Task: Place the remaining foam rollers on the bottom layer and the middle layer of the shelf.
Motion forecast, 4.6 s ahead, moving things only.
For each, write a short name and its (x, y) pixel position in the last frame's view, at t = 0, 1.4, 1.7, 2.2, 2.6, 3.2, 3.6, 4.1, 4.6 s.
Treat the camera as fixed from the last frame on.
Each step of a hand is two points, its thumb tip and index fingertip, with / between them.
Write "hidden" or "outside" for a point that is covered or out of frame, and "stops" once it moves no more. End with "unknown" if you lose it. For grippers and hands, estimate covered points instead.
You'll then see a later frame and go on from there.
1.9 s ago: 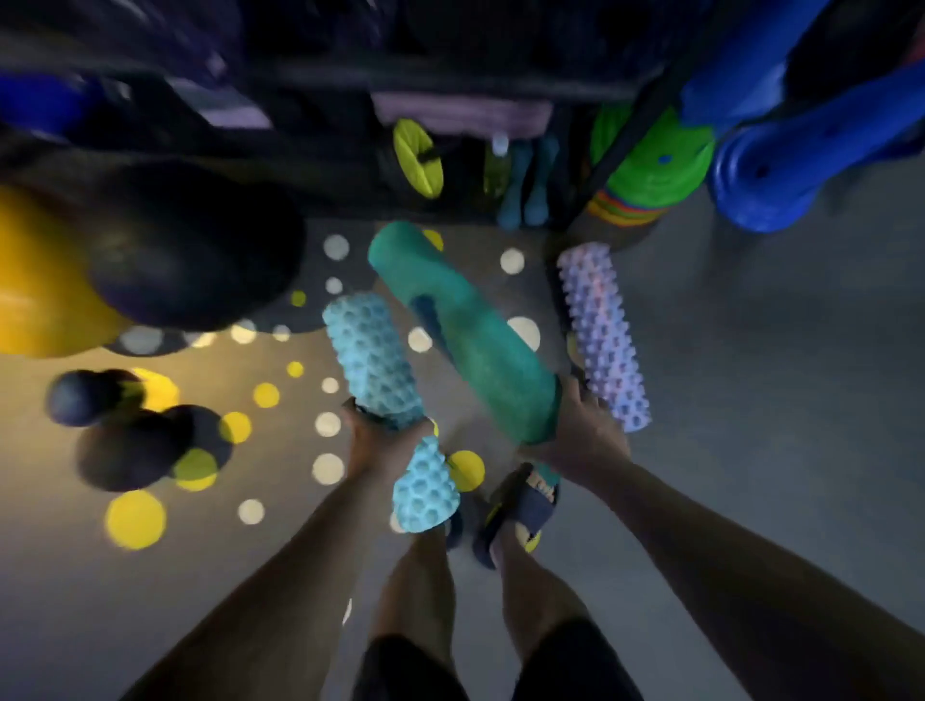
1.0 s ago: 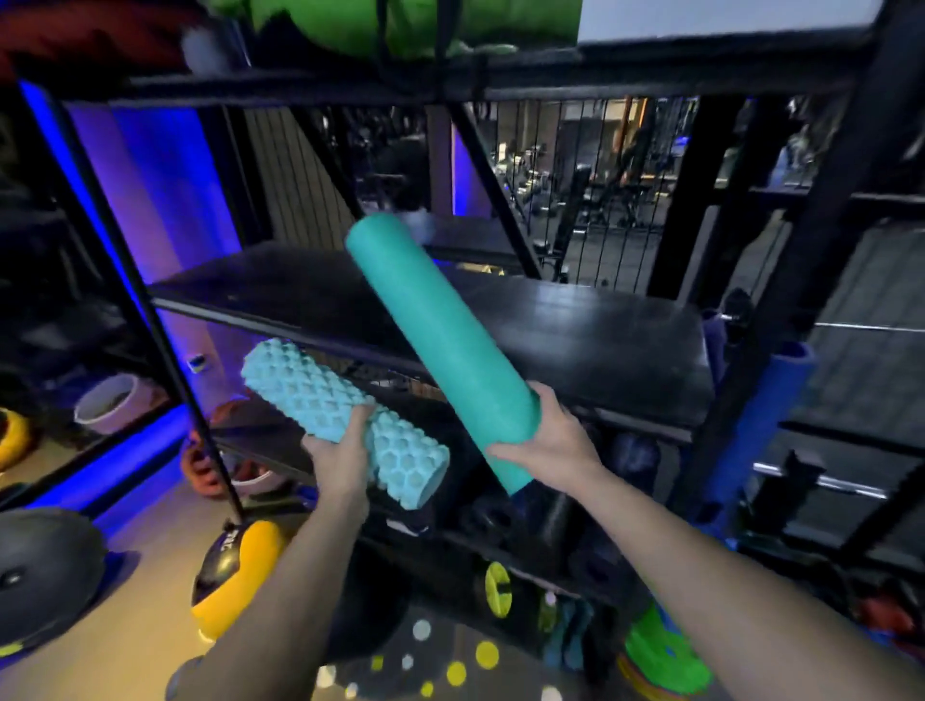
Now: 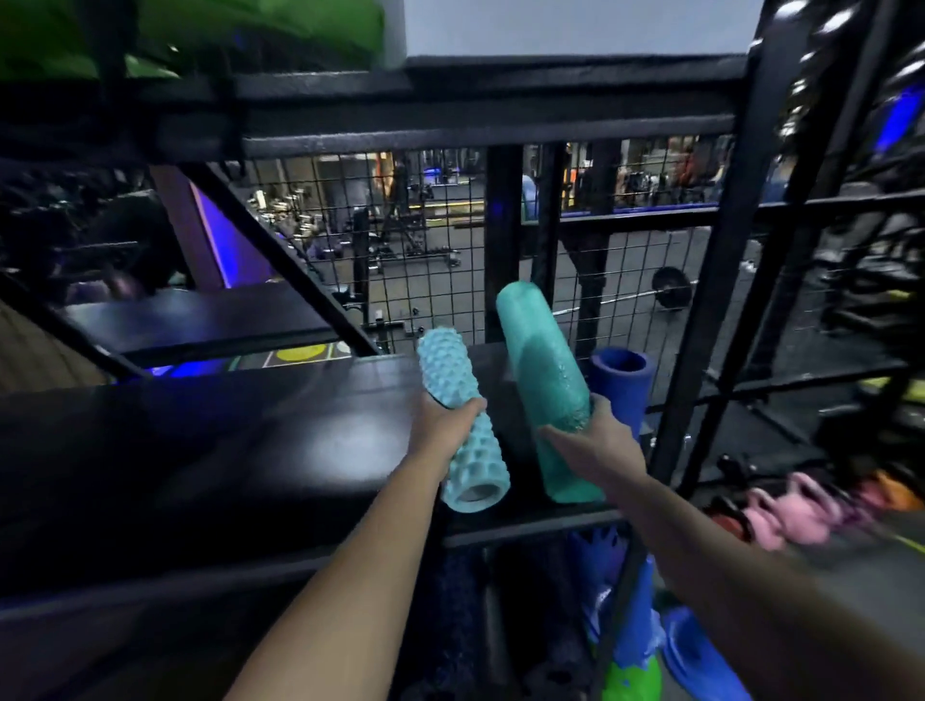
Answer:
small light-blue knobby foam roller: (461, 419) hidden hidden hidden hidden (505, 424) stops
smooth teal foam roller: (552, 390) hidden hidden hidden hidden (568, 407) stops
purple-pink knobby foam roller: outside outside outside outside outside outside (361, 498) (423, 441) (412, 465)
left hand: (484, 405)/(463, 396) outside outside outside outside outside (355, 447)/(323, 454) (431, 416)/(416, 403) (346, 567)/(353, 572)
right hand: (539, 428)/(585, 400) outside outside outside outside outside/(450, 699) (419, 541)/(452, 528) (438, 449)/(477, 460) (473, 491)/(503, 485)

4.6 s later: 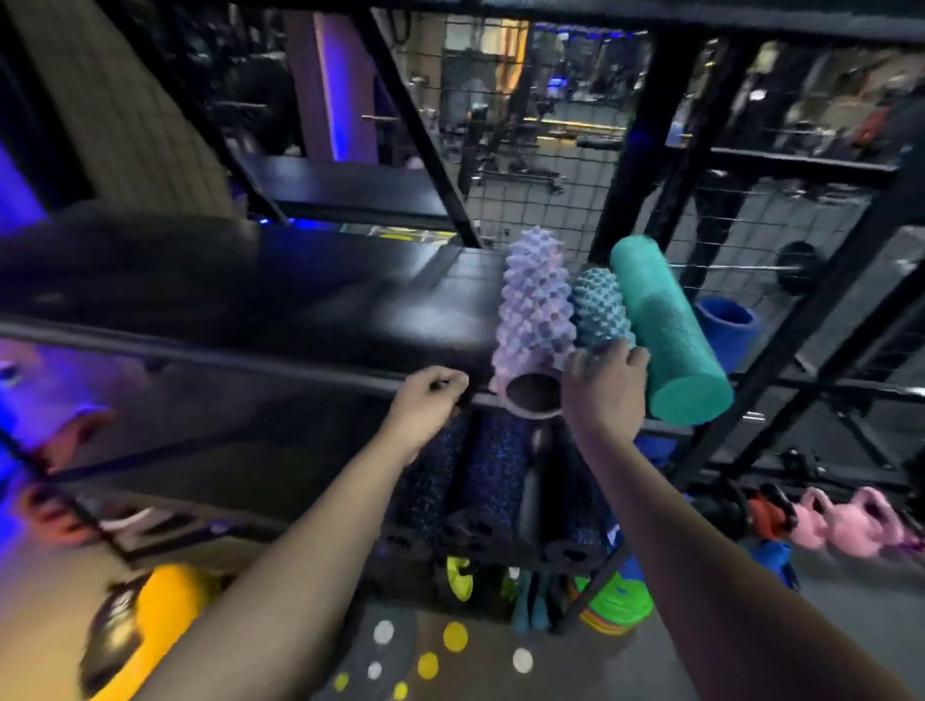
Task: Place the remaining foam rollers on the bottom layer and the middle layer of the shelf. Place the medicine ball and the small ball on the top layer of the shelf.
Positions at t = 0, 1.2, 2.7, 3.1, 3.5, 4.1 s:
maroon and black medicine ball: outside outside outside outside (1, 251) (13, 232)
left hand: (464, 382)/(469, 386) outside outside outside outside outside
right hand: (581, 352)/(604, 359) outside outside outside (8, 192)/(87, 229) (14, 191)/(38, 184)

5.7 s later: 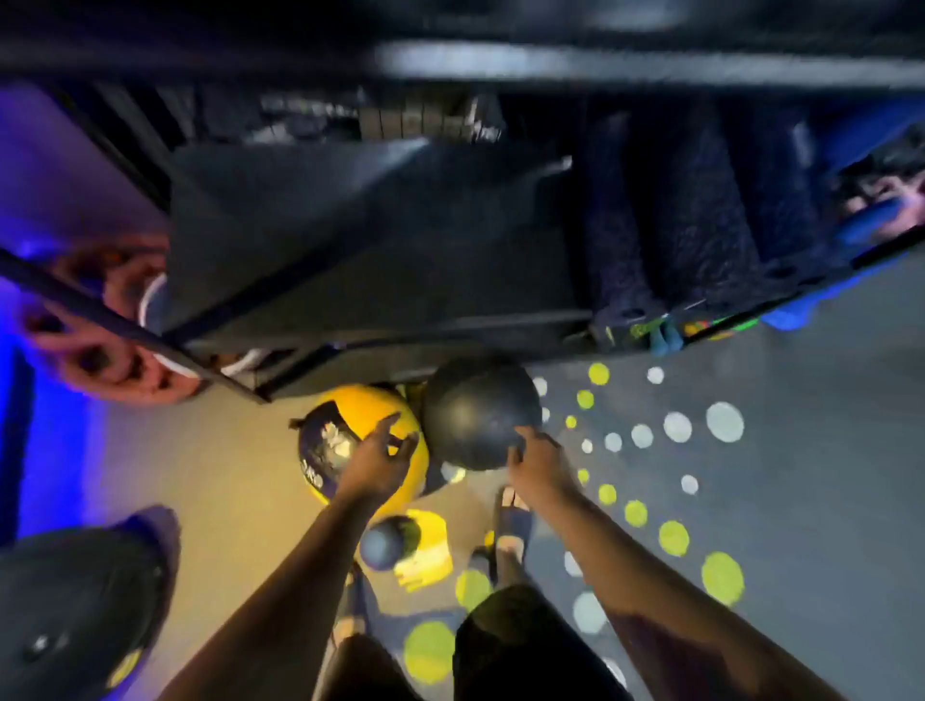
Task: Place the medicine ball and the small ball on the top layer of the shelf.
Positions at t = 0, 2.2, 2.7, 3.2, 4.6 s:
large black medicine ball: (481, 412) (494, 438) (352, 337) (215, 217) hidden
left hand: (418, 436)/(400, 416) (422, 405)/(414, 404) (234, 309)/(231, 297) (240, 264)/(171, 213) (285, 478)/(278, 471)
right hand: (517, 449)/(516, 428) (572, 391)/(556, 397) (442, 286)/(434, 289) (260, 202)/(292, 159) (368, 425)/(393, 423)

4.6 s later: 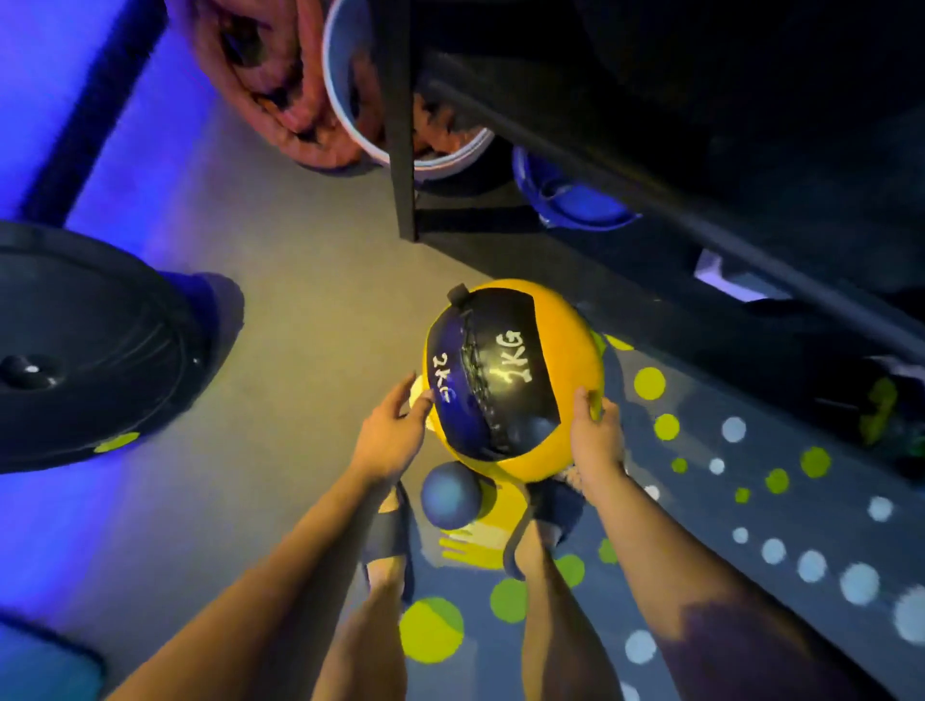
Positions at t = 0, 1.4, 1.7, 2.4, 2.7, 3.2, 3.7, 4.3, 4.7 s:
yellow and black 2KG medicine ball: (513, 380) (520, 421) (535, 434) hidden outside outside stops
small dark-blue ball: (452, 494) (452, 494) (452, 494) (452, 494) (452, 494) (452, 494) (452, 494) (464, 513) (858, 678)
left hand: (436, 392)/(423, 367) (461, 383)/(452, 392) (498, 418)/(507, 423) unknown
right hand: (582, 385)/(602, 396) (502, 522)/(499, 529) (569, 547)/(566, 540) unknown

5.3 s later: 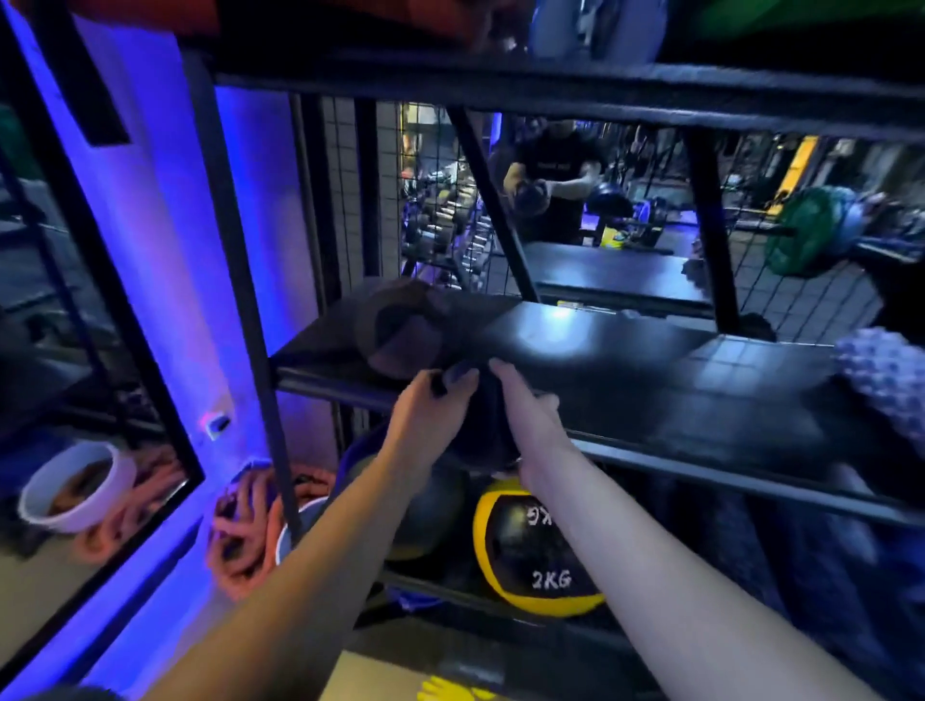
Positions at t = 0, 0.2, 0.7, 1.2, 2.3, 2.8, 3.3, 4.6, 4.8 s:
maroon and black medicine ball: (403, 330) (403, 330) (403, 330) (403, 330) (407, 319) (396, 316) (366, 315) (372, 309) (375, 312)
small dark-blue ball: (483, 416) (501, 391) (535, 357) (536, 357) (527, 346) (527, 346) (527, 346) (459, 361) (460, 363)
left hand: (477, 369)/(468, 391) (486, 353)/(488, 361) (529, 337)/(524, 321) (535, 335)/(528, 318) (395, 294)/(381, 287) (374, 278)/(391, 275) (390, 264)/(398, 255) (388, 265)/(399, 270) (398, 273)/(405, 276)
right hand: (491, 358)/(513, 393) (501, 342)/(535, 356) (545, 337)/(559, 334) (552, 330)/(562, 334) (427, 287)/(439, 285) (403, 308)/(425, 289) (380, 313)/(396, 281) (415, 374)/(476, 330) (410, 371)/(477, 328)

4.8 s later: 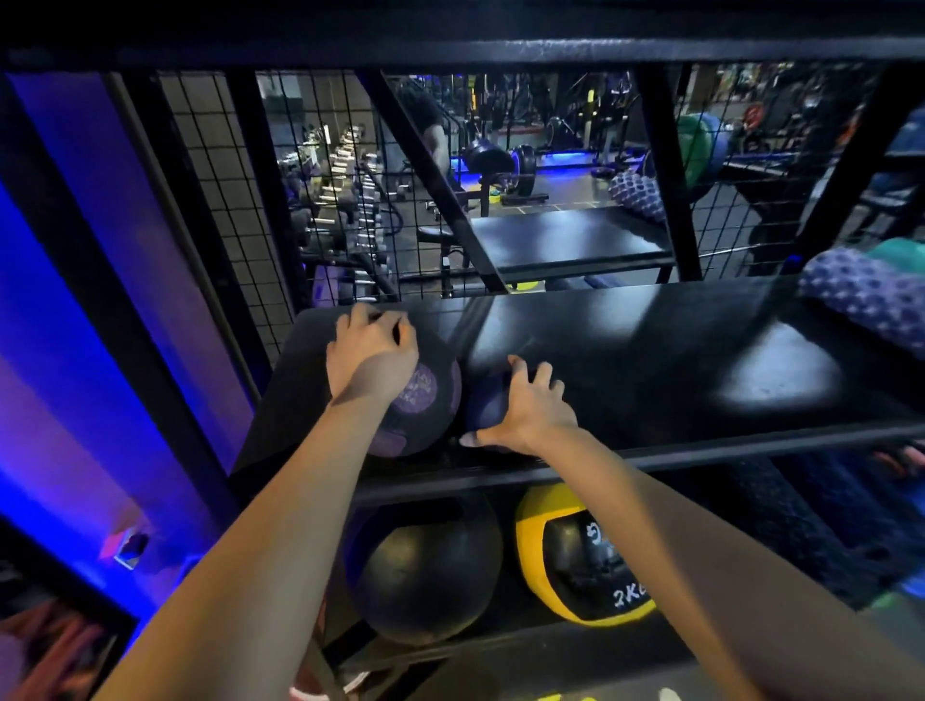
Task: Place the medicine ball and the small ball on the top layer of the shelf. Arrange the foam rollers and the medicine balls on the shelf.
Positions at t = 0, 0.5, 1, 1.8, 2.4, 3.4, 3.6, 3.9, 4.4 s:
smooth teal foam roller: (903, 256) (903, 256) (903, 256) (903, 256) outside outside outside outside outside
purple-pink knobby foam roller: (872, 296) (872, 296) (872, 296) outside outside (894, 333) (872, 338) (882, 335) (872, 338)
left hand: (404, 321)/(404, 319) (564, 310)/(560, 306) outside outside outside outside outside outside outside
right hand: (461, 448)/(512, 361) (631, 363)/(650, 345) outside outside outside outside outside outside outside

